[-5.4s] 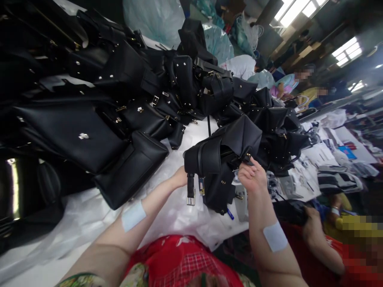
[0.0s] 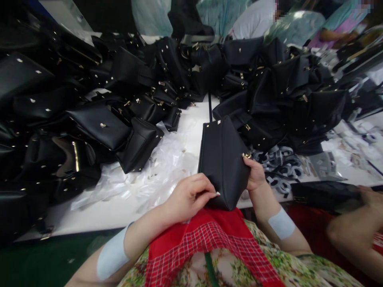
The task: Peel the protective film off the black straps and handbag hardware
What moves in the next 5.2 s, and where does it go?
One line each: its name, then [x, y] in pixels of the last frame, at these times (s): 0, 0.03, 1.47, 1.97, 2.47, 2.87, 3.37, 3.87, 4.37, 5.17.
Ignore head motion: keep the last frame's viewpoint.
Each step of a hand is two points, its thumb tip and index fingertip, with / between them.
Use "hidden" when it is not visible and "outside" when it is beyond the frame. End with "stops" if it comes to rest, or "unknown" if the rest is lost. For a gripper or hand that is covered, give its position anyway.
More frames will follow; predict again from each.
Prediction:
black leather handbag with gold hardware: [223, 163] [223, 166] [206, 151] [198, 187] [211, 197] [214, 188] [238, 169] [207, 196] [204, 196] [207, 196]
left hand: [214, 193]/[216, 198] [215, 194]/[215, 199] [176, 142]/[175, 145] unknown
right hand: [240, 159]/[233, 160] [240, 160]/[233, 161] [218, 183]/[220, 186] [224, 207]/[209, 192] [239, 157]/[236, 159] [257, 146]/[249, 142] [241, 164]/[231, 161] [195, 208]/[191, 211] [190, 209]/[186, 212] [193, 207]/[188, 206]

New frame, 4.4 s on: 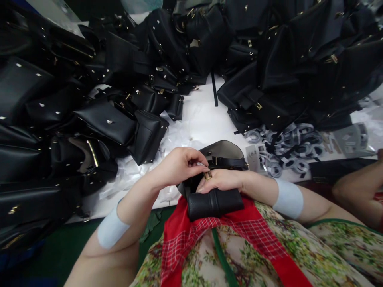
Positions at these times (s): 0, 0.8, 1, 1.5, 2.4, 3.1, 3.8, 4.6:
black leather handbag with gold hardware: [214, 182] [218, 182] [217, 181] [214, 173] [208, 160] [207, 160] [205, 161] [204, 161]
left hand: [207, 169]/[208, 169] [208, 174]/[208, 176] [206, 172]/[206, 175] [204, 175]/[207, 177] [207, 180]/[209, 184] [208, 169]/[207, 171] [186, 163]/[188, 164] [223, 164]/[217, 165]
right hand: [202, 195]/[198, 198] [205, 193]/[200, 191] [210, 191]/[201, 194] [203, 188]/[202, 190] [211, 157]/[206, 168] [211, 156]/[208, 165] [222, 148]/[218, 154] [219, 150]/[217, 156]

